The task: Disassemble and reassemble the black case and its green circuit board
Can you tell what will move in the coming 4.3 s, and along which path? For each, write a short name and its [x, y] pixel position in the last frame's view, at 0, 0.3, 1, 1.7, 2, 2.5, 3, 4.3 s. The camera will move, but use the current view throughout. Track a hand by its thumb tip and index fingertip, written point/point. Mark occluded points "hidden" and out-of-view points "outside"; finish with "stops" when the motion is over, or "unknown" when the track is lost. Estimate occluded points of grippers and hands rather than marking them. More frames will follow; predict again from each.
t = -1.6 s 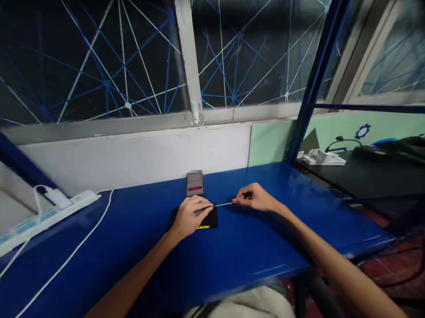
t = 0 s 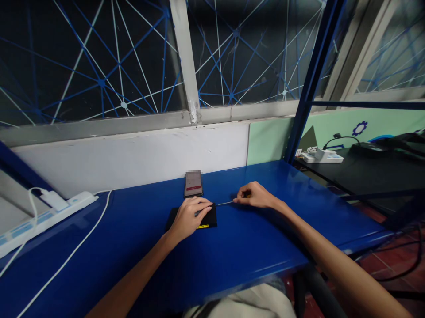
black and yellow screwdriver: [236, 201] [237, 201] [237, 200] [231, 196] [230, 195] [230, 193] [231, 196] [230, 193]
black case: [197, 218] [197, 219] [196, 219] [195, 210] [195, 208] stops
left hand: [210, 207]/[214, 206] [210, 208]/[214, 207] [210, 207]/[215, 207] [206, 202]/[211, 200] [205, 202]/[211, 198] [204, 201]/[210, 197] [202, 203]/[209, 199] [203, 203]/[209, 201]
right hand: [235, 202]/[241, 204] [237, 204]/[241, 206] [236, 198]/[244, 204] [233, 201]/[234, 194] [232, 195]/[234, 199] [231, 193]/[233, 195] [234, 199]/[236, 195] [233, 193]/[233, 194]

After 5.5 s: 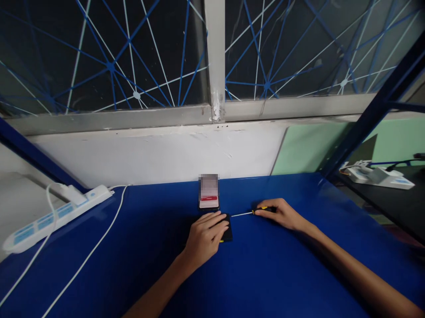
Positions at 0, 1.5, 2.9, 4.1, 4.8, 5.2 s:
black and yellow screwdriver: [253, 212] [256, 213] [253, 222] [251, 221] [261, 216] [259, 218]
left hand: [224, 227]/[232, 224] [225, 226]/[232, 225] [226, 228]/[228, 229] [227, 229]/[231, 227] [228, 238]/[229, 215] [223, 231]/[221, 210]
right hand: [258, 213]/[258, 216] [260, 212]/[260, 214] [256, 224]/[257, 225] [256, 225]/[255, 221] [265, 217]/[266, 216] [264, 221]/[264, 219]

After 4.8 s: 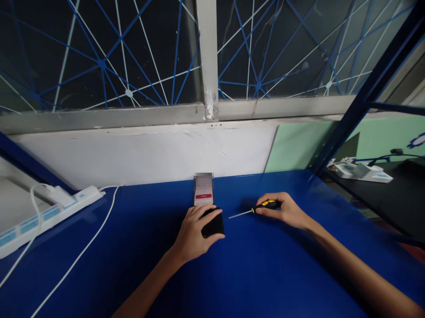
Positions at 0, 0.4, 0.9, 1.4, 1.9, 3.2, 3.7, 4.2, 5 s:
black and yellow screwdriver: [254, 210] [252, 212] [251, 214] [251, 218] [250, 226] [250, 220] stops
left hand: [222, 233]/[222, 211] [217, 226]/[214, 206] [218, 227]/[216, 207] [220, 230]/[219, 211] [222, 237]/[224, 215] [221, 232]/[224, 208] [218, 231]/[219, 212] stops
right hand: [257, 211]/[258, 211] [255, 215]/[256, 213] [255, 216]/[255, 213] [255, 219]/[255, 220] [257, 232]/[258, 227] [253, 220]/[256, 225] [253, 219]/[256, 225] [253, 222]/[256, 225] [255, 227]/[255, 219]

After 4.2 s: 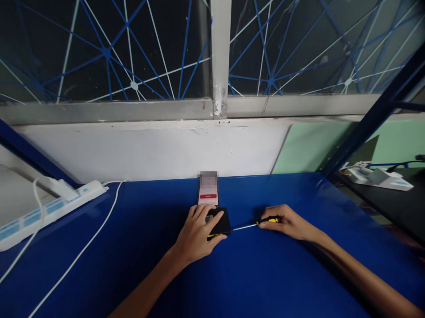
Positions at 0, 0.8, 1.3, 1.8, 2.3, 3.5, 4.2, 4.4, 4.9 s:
black and yellow screwdriver: [257, 223] [257, 225] [258, 223] [257, 222] [257, 223] [258, 215] stops
right hand: [261, 226]/[264, 229] [263, 232]/[262, 223] [263, 226]/[261, 222] [263, 219]/[262, 226] [262, 229]/[263, 228] [261, 211]/[265, 221] [260, 212]/[266, 222] [259, 212]/[267, 222] [259, 213]/[262, 220]

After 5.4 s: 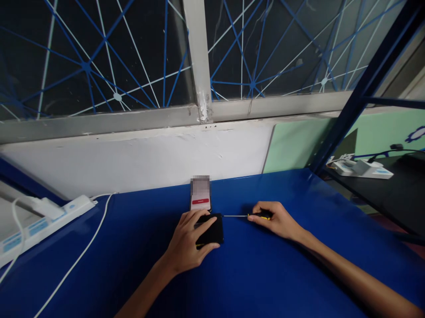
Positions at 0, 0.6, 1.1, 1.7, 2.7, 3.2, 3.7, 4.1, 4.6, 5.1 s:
right hand: [250, 218]/[256, 219] [250, 219]/[256, 218] [250, 219]/[255, 220] [242, 213]/[254, 223] [243, 214]/[246, 216] [245, 222]/[249, 214] [245, 223]/[252, 218] [245, 215]/[249, 217] [245, 222]/[250, 215] [245, 221]/[251, 215]

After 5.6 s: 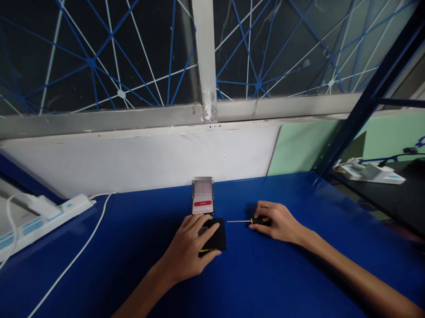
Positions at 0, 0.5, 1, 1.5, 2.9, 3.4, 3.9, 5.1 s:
black and yellow screwdriver: [251, 221] [252, 219] [252, 220] [256, 217] [255, 239] stops
left hand: [217, 247]/[222, 225] [216, 247]/[222, 225] [218, 249]/[224, 226] [238, 249]/[237, 226] [225, 247]/[227, 223] [227, 249]/[227, 224] [228, 246]/[227, 224] [225, 246]/[229, 227]
right hand: [251, 225]/[257, 222] [251, 223]/[255, 222] [252, 224]/[255, 218] [259, 221]/[261, 217] [257, 243]/[264, 248] [255, 236]/[271, 251] [255, 246]/[261, 237] [257, 245]/[260, 238]

